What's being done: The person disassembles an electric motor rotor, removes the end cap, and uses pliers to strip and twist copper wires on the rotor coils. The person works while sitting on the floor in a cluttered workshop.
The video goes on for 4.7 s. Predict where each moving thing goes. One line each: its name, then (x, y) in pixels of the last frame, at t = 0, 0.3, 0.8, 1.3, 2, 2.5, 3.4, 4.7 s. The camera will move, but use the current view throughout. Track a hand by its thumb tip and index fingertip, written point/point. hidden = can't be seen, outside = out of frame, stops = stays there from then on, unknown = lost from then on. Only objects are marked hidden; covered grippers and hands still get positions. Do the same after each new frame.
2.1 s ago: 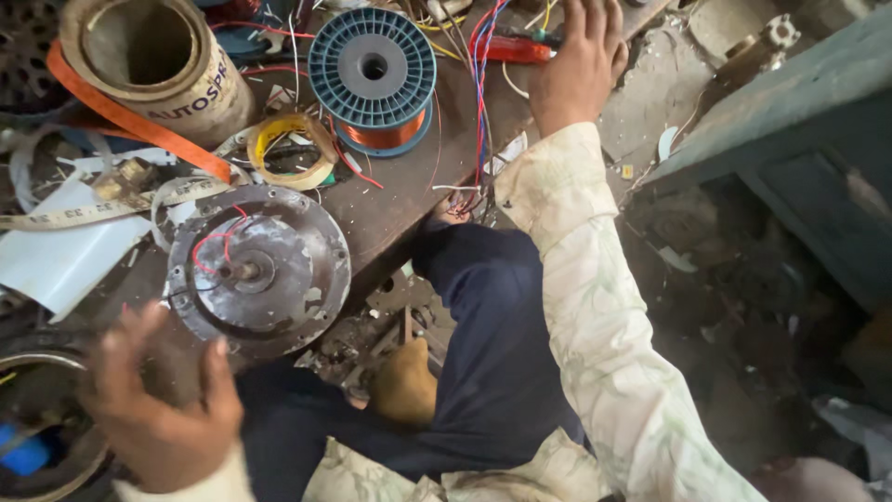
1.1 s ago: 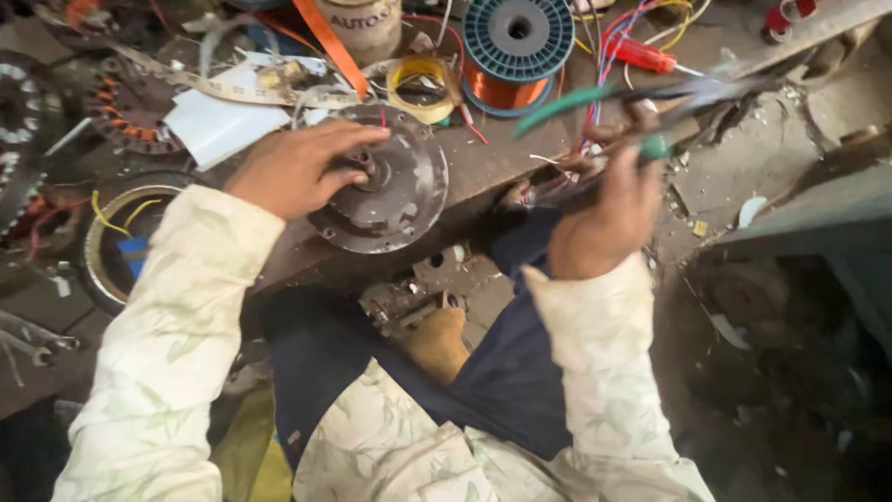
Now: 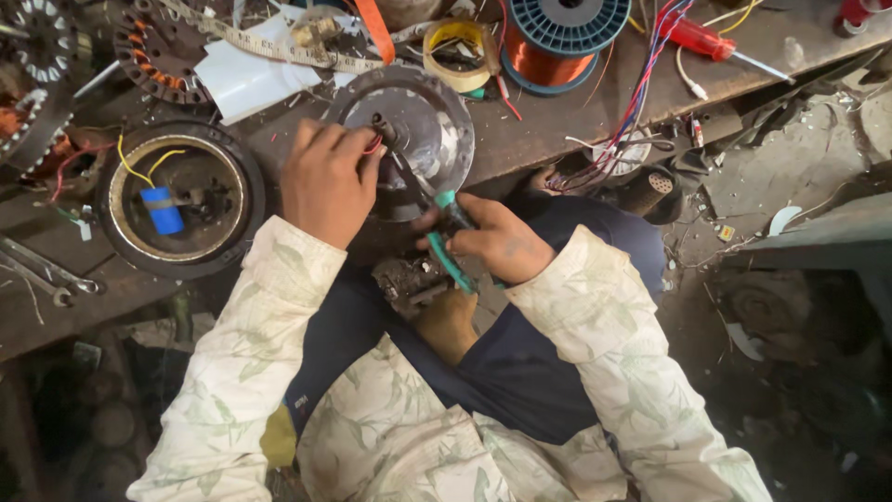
green-handled pliers: (438, 216) (438, 210) (438, 200) (455, 210) (473, 276) (456, 329) (451, 219) (468, 199)
short red wire piece: (374, 145) (387, 156) (391, 162) (394, 163) (381, 158) (356, 161) hidden hidden
left hand: (379, 153)/(372, 139) (386, 168)/(381, 152) (383, 175)/(389, 175) (383, 176)/(387, 166) (382, 166)/(372, 156) (361, 161)/(349, 151) (361, 165)/(348, 158) (370, 174)/(356, 158)
right hand: (458, 249)/(428, 222) (453, 239)/(426, 212) (451, 239)/(430, 210) (467, 246)/(445, 214) (468, 306)/(480, 262) (437, 307)/(438, 330) (445, 253)/(427, 233) (475, 227)/(451, 215)

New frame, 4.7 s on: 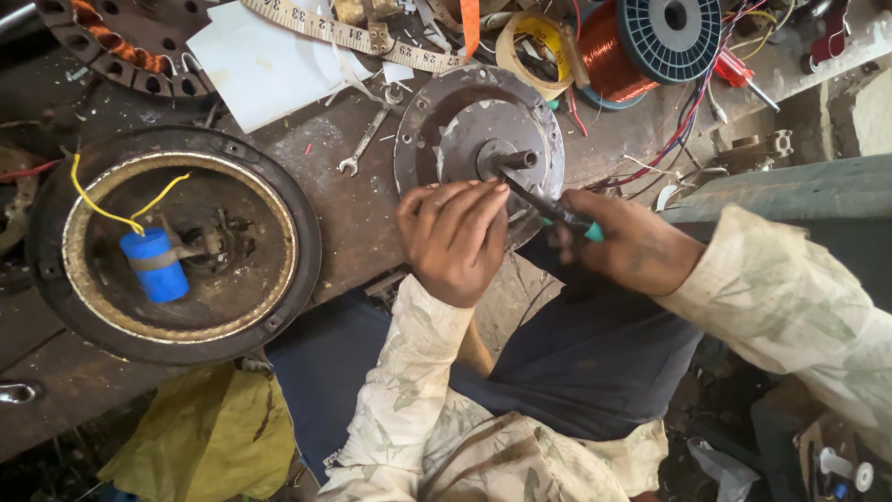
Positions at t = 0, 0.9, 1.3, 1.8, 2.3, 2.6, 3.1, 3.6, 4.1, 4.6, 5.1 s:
green-handled pliers: (564, 218) (641, 175) (593, 106) (579, 91) (557, 67) (574, 75) stops
round metal motor end cap: (479, 153) (479, 153) (479, 153) (479, 153) (479, 153) (475, 165) (468, 152) (512, 155) (434, 166) (433, 155) (434, 149)
copper-wound rotor with shaft: (507, 160) (507, 160) (507, 160) (507, 160) (507, 160) (507, 160) (488, 158) (562, 145) (454, 185) (447, 164) (445, 155)
left hand: (497, 201)/(500, 189) (456, 196)/(454, 197) (405, 186)/(398, 165) (412, 189)/(407, 161) (413, 197)/(408, 164) (408, 190)/(405, 158) (423, 177)/(390, 144) (317, 260)/(362, 127) (309, 227)/(315, 150) (332, 192)/(319, 137) (330, 181)/(318, 125)
right hand: (583, 249)/(557, 237) (643, 226)/(623, 187) (600, 138)/(619, 118) (589, 130)/(627, 93) (573, 101)/(604, 64) (596, 165)/(609, 143) (567, 162)/(569, 134) (664, 208)/(720, 193) (603, 161)/(548, 94) (537, 137)/(527, 86) (528, 141)/(525, 83)

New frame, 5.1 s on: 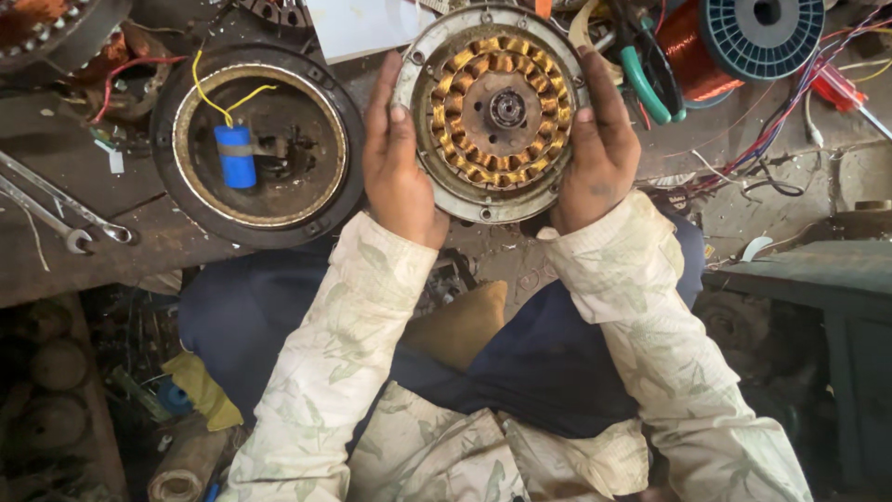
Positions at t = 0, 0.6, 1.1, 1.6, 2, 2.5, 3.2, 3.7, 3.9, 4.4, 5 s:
round metal motor end cap: (493, 114) (492, 112) (490, 106) (484, 113) (472, 117) (465, 118) (433, 90) (423, 93) (433, 95) (441, 92) (441, 92)
copper-wound rotor with shaft: (502, 110) (502, 104) (500, 98) (496, 109) (488, 131) (513, 112) (680, 84) (648, 129) (642, 142) (633, 157) (585, 185)
left hand: (395, 107)/(396, 57) (397, 99)/(394, 48) (398, 97)/(395, 52) (404, 105)/(396, 58) (405, 106)/(400, 63) (403, 112)/(397, 67) (348, 95)/(334, 53) (340, 95)/(330, 55) (354, 91)/(341, 50) (396, 91)/(398, 47) (497, 190)/(504, 154)
right hand: (582, 114)/(592, 59) (583, 105)/(595, 50) (579, 104)/(591, 51) (582, 99)/(599, 43) (461, 224)/(520, 65) (472, 184)/(584, 58) (766, 164)/(682, 78) (779, 147)/(615, 98) (774, 149)/(605, 104) (775, 154)/(608, 104) (714, 175)/(605, 117)

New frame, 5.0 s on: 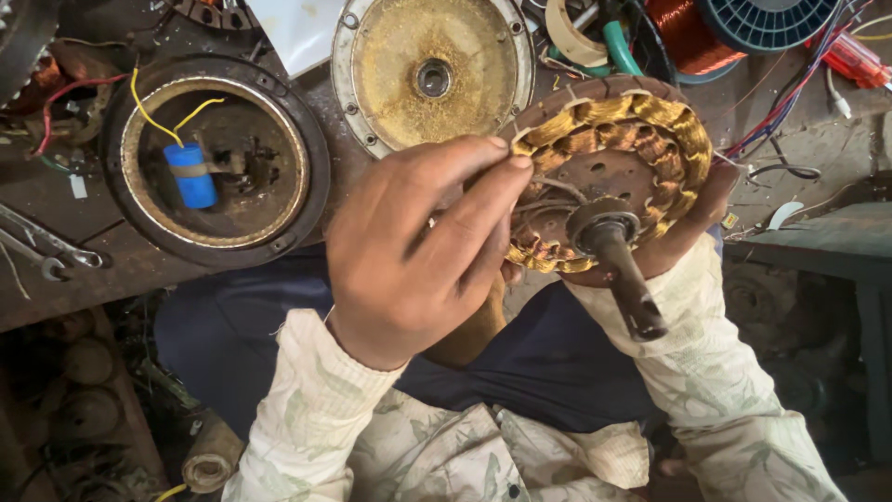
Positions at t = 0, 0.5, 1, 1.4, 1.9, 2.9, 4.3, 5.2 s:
round metal motor end cap: (433, 75) (433, 75) (433, 75) (433, 75) (433, 75) (433, 75) (299, 128) (270, 91)
copper-wound rotor with shaft: (602, 179) (585, 181) (588, 186) (589, 189) (581, 193) (523, 227) (66, 271) (471, 171)
left hand: (506, 193)/(515, 158) (482, 187)/(483, 169) (485, 193)/(484, 183) (496, 195)/(491, 193) (481, 210)/(523, 104) (469, 332)/(488, 135) outside/(32, 157) (461, 271)/(411, 135)
right hand: (748, 167)/(623, 100) (722, 182)/(600, 100) (729, 185)/(597, 108) (734, 177)/(608, 113) (712, 150)/(543, 127) (605, 161)/(519, 171) (384, 101)/(375, 76) (514, 142)/(521, 116)

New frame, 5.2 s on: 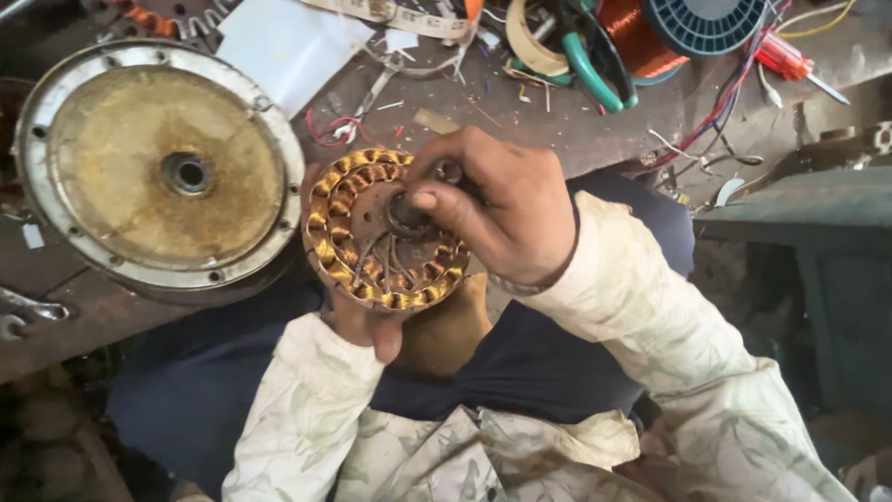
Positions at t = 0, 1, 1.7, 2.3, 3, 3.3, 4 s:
green-handled pliers: (596, 59) (596, 59) (589, 43) (639, 97) (520, 162) (514, 165) (521, 169)
copper-wound rotor with shaft: (387, 227) (440, 146) (445, 143) (443, 143) (458, 144) (460, 146) (466, 152)
left hand: (388, 331)/(332, 184) (465, 234)/(391, 132) (465, 223)/(386, 114) (463, 219)/(374, 115) (468, 223)/(378, 119) (467, 223)/(376, 119) (465, 231)/(380, 125)
right hand: (420, 202)/(427, 172) (498, 125)/(500, 70) (571, 54)/(597, 30) (624, 140)/(647, 109) (583, 211)/(535, 164) (567, 212)/(542, 173) (532, 205)/(565, 163)

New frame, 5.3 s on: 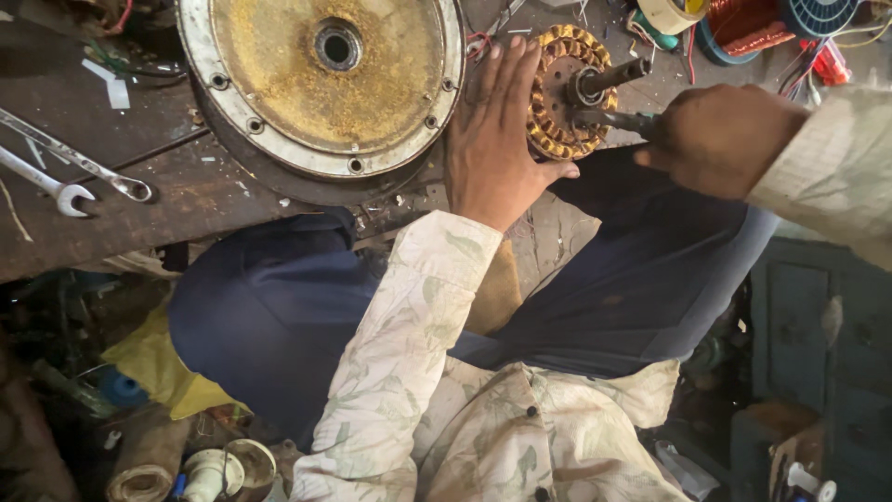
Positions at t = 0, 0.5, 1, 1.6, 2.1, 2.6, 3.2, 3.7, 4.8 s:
green-handled pliers: (634, 123) (627, 128) (526, 469) (684, 239) (707, 277) (665, 278) (698, 207) (747, 63) (741, 79)
copper-wound rotor with shaft: (569, 95) (557, 99) (297, 194) (438, 90) (530, 22) (530, 40) (570, 78) (587, 81) (610, 87)
left hand: (577, 177)/(531, 45) (571, 178)/(517, 50) (384, 216)/(293, 157) (409, 157)/(319, 96) (459, 91)/(385, 26) (531, 97)/(484, 3) (613, 167)/(566, 36) (626, 159)/(588, 36) (703, 59)/(703, 19)
right hand: (649, 163)/(687, 155) (656, 144)/(660, 117) outside/(533, 467) (663, 267)/(703, 261) (703, 302)/(728, 297) (666, 314)/(690, 306) (712, 252)/(718, 217) (741, 128)/(755, 88) (719, 135)/(744, 96)

